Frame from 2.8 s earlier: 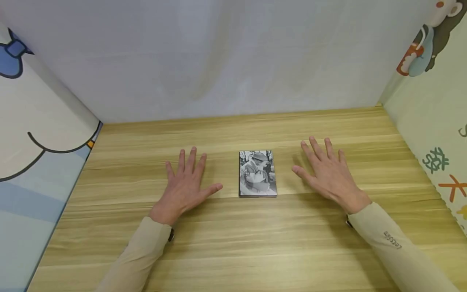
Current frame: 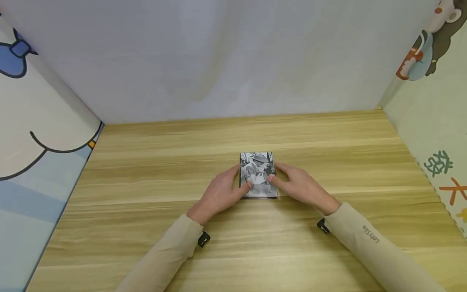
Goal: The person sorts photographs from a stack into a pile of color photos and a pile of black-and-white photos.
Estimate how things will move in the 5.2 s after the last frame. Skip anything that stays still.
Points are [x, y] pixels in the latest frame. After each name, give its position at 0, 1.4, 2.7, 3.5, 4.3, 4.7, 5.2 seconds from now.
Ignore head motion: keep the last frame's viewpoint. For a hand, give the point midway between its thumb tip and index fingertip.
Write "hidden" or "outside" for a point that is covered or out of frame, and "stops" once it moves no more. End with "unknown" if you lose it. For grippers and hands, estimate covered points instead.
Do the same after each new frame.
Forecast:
black-and-white photo of a couple in hats: [258, 174] [257, 169] [243, 164] [230, 165] [216, 168] [213, 170] [211, 172]
left hand: [242, 171] [236, 168] [222, 164] [210, 166] [198, 169] [193, 170] [193, 172]
right hand: [266, 168] [268, 164] [259, 160] [246, 162] [232, 163] [228, 165] [226, 167]

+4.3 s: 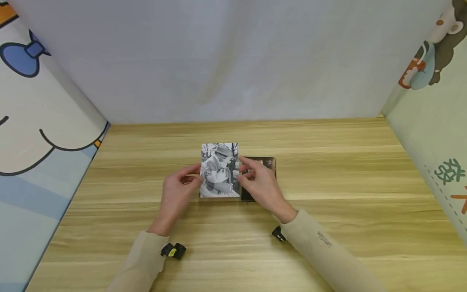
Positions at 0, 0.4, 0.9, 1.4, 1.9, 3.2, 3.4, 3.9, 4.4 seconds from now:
black-and-white photo of a couple in hats: [220, 170] [216, 172] [214, 174] [213, 177] [212, 181] stops
left hand: [201, 170] [197, 171] [196, 173] [196, 176] [194, 180] [194, 180] [194, 177] [212, 174] [230, 175]
right hand: [235, 166] [231, 167] [229, 169] [228, 172] [225, 175] [224, 176] [226, 175] [244, 170] [262, 170]

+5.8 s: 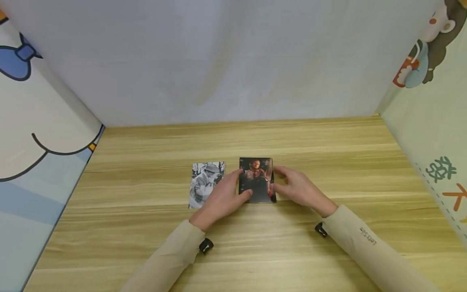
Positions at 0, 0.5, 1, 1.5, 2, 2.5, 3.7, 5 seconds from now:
dark color photo of a man in armor: [257, 179] [257, 180] [258, 179] [258, 177] [258, 173] [262, 170] [287, 170] [303, 176]
left hand: [243, 177] [243, 179] [244, 180] [239, 175] [237, 170] [242, 170] [263, 168] [281, 173]
right hand: [267, 174] [266, 174] [268, 172] [270, 170] [270, 165] [274, 163] [294, 163] [308, 170]

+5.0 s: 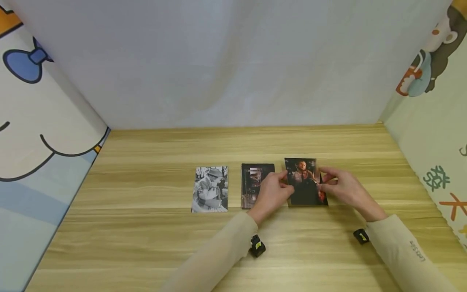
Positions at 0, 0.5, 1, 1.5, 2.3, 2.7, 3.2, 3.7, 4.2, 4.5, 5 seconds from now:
left hand: [283, 178] [285, 179] [287, 180] [284, 188] [283, 176] [267, 172] [251, 176] [245, 181] stops
right hand: [311, 175] [311, 178] [312, 178] [312, 178] [313, 173] [309, 166] [299, 166] [283, 170] [271, 175] [269, 176] [268, 178]

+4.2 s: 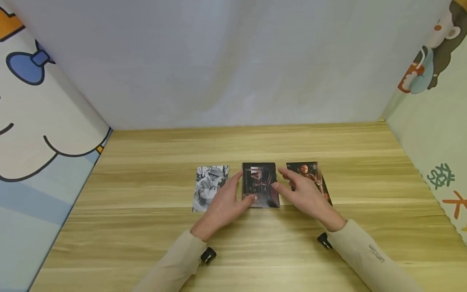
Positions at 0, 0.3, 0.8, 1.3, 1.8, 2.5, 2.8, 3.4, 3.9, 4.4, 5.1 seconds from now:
dark color photo of an interior scene: [260, 185] [260, 185] [260, 184] [260, 186] [260, 185] [261, 183] [260, 182] [260, 179] [262, 177] [266, 174] [275, 173]
left hand: [244, 181] [244, 181] [245, 180] [247, 182] [246, 183] [242, 180] [241, 179] [240, 178] [241, 177] [245, 176] [255, 176]
right hand: [271, 174] [269, 175] [269, 177] [268, 177] [267, 178] [270, 174] [271, 174] [271, 172] [275, 170] [278, 168] [288, 167]

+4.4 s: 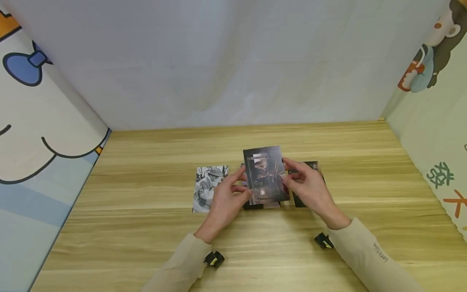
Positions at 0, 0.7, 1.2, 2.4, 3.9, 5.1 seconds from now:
dark color photo of an interior scene: [266, 174] [275, 173] [284, 173] [308, 176] [312, 179] [310, 183]
left hand: [245, 176] [255, 176] [263, 177] [285, 178] [288, 177] [287, 181]
right hand: [277, 168] [288, 167] [296, 168] [318, 169] [320, 172] [317, 176]

